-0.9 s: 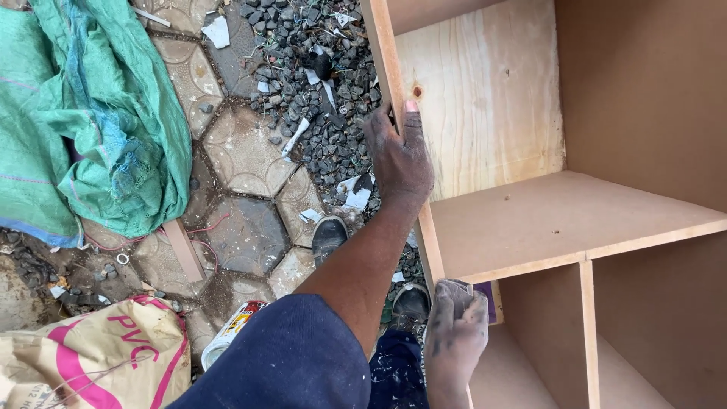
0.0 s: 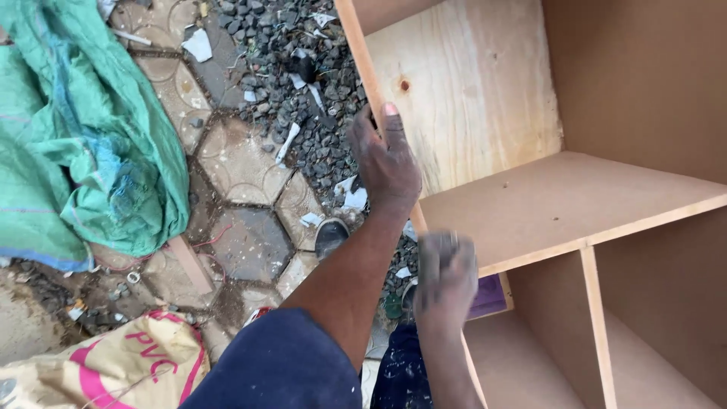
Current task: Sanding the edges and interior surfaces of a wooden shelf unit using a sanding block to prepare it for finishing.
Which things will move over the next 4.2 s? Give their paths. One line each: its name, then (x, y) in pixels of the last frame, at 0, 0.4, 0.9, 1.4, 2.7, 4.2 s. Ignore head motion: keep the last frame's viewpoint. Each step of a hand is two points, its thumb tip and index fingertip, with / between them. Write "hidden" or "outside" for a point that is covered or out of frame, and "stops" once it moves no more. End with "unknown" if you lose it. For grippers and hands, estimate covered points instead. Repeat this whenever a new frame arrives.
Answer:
worn grey sanding block: (440, 249) (439, 232) (435, 228) (437, 281) (447, 255) (427, 188)
left hand: (388, 107)/(367, 102) (391, 106)/(371, 102) (391, 105)/(375, 100) (375, 39)/(347, 49) (370, 35)/(337, 47) (368, 24)/(338, 33)
right hand: (431, 248)/(439, 261) (426, 233)/(443, 238) (426, 231)/(441, 210) (422, 271)/(448, 259) (434, 243)/(434, 252) (408, 177)/(421, 192)

